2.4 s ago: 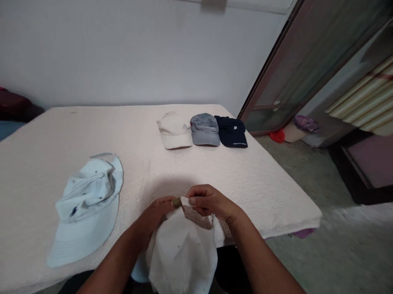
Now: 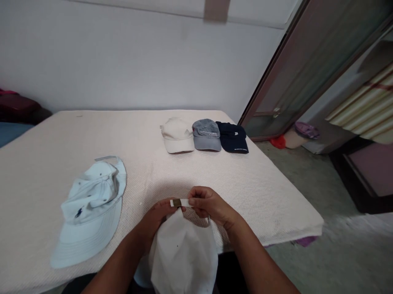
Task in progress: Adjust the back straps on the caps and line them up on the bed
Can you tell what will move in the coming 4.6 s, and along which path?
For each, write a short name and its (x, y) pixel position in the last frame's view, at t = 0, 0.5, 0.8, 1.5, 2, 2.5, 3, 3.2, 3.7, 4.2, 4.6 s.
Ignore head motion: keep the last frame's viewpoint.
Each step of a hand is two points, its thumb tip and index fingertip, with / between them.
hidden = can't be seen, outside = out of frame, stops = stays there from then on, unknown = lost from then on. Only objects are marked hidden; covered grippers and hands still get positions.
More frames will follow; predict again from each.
white cap with CK logo: (183, 252) (184, 258) (183, 259) (182, 257) (182, 254) (181, 252) (188, 251) (186, 241) (170, 221) (237, 184) (264, 185)
left hand: (180, 205)/(182, 208) (183, 214)/(184, 206) (183, 212)/(187, 211) (181, 211)/(188, 209) (176, 203)/(182, 212) (180, 208)/(184, 215) (185, 214)/(193, 211) (168, 195)/(179, 198) (139, 181)/(147, 168) (176, 190)/(181, 188) (176, 193)/(179, 190)
right hand: (189, 202)/(191, 203) (182, 206)/(179, 203) (180, 206)/(178, 204) (182, 207)/(179, 204) (180, 209)/(178, 204) (184, 205)/(183, 201) (189, 201)/(189, 199) (193, 197)/(191, 199) (207, 221)/(199, 207) (270, 186)/(267, 181) (300, 189)/(297, 185)

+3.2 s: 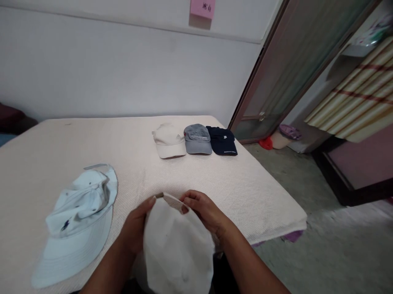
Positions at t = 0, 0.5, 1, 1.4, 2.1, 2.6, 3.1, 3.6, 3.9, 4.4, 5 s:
white cap with CK logo: (178, 245) (162, 226) (226, 185) (252, 185) stops
pale blue polo cap: (79, 222) (79, 222) (79, 222) (79, 222) (79, 222) (79, 222) (79, 222) (88, 232) (92, 230) (145, 238) (162, 251)
left hand: (159, 199)/(169, 202) (130, 187)/(138, 174) (168, 195)/(173, 192) (168, 197)/(171, 194) (161, 199)/(162, 196) (109, 198)/(109, 193) (36, 218)/(33, 212) (81, 214)/(87, 209) (81, 223)/(92, 202) (114, 234)/(128, 223) (151, 209)/(157, 205)
right hand: (184, 200)/(182, 203) (197, 223)/(190, 210) (254, 185)/(253, 181) (283, 187)/(281, 183) (232, 200)/(233, 206) (205, 202)/(205, 207) (168, 207)/(169, 212) (140, 217)/(137, 213) (146, 204)/(142, 207) (185, 181)/(166, 189) (198, 194)/(190, 190)

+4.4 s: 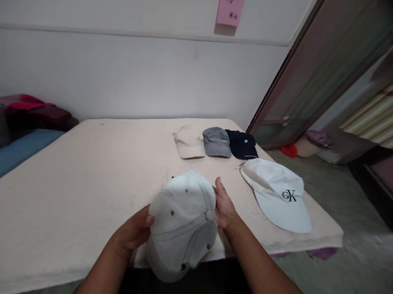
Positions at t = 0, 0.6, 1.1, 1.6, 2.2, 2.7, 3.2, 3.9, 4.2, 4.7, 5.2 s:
pale blue polo cap: (182, 224) (196, 237) (198, 241) (199, 246) (197, 247) (197, 248) (197, 248) (199, 254) stops
left hand: (157, 216)/(165, 210) (182, 201)/(186, 198) (194, 203)/(198, 201) (195, 205)/(201, 203) (194, 205)/(199, 208) (199, 204)/(203, 209) (199, 205)/(203, 207) (205, 211)/(206, 219) (205, 211)/(208, 215) (205, 210)/(207, 217) (204, 213)/(207, 220)
right hand: (212, 179)/(194, 185) (227, 192)/(218, 188) (231, 186)/(230, 180) (218, 195)/(214, 195) (215, 194)/(218, 197) (211, 198)/(213, 201) (212, 202)/(213, 204) (211, 209)/(211, 211) (212, 207)/(212, 208) (211, 210)/(211, 211) (208, 212)/(210, 216)

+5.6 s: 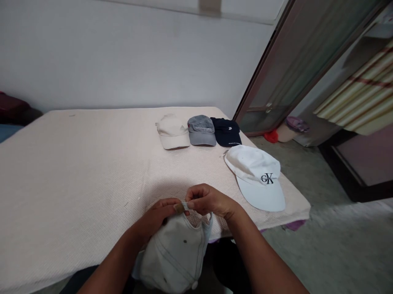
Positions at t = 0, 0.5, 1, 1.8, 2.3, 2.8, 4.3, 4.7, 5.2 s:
left hand: (183, 206)/(186, 214) (183, 207)/(187, 214) (184, 208)/(186, 212) (180, 211)/(184, 212) (178, 208)/(183, 208) (178, 207)/(183, 208) (184, 215)/(188, 216) (187, 213)/(191, 215) (188, 212)/(191, 213)
right hand: (188, 206)/(189, 206) (187, 207)/(188, 207) (186, 205)/(187, 204) (184, 205)/(182, 201) (182, 197)/(179, 194) (181, 203)/(179, 200) (187, 210)/(189, 210) (192, 207)/(195, 207) (190, 206)/(192, 206)

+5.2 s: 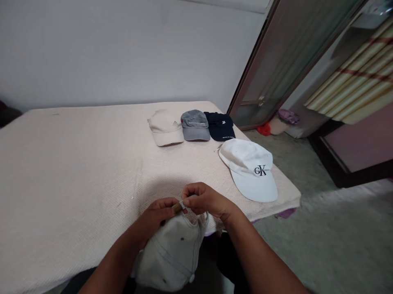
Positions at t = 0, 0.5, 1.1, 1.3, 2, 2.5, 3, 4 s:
left hand: (181, 209)/(185, 210) (182, 207)/(185, 212) (181, 203)/(184, 209) (180, 201)/(185, 207) (180, 201)/(188, 206) (174, 199)/(183, 205) (180, 206)/(183, 214) (184, 210)/(191, 210)
right hand: (184, 203)/(186, 203) (183, 204)/(185, 203) (181, 202)/(185, 202) (182, 201)/(185, 201) (182, 195)/(179, 195) (189, 187)/(188, 202) (185, 202)/(187, 204) (183, 208)/(178, 203)

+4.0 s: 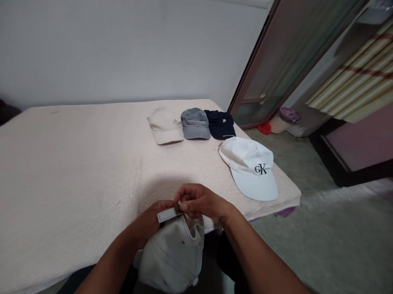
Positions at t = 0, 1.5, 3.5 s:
pale blue polo cap: (171, 252) (172, 249) (204, 184)
right hand: (182, 207)/(177, 202) (184, 199)/(181, 195) unknown

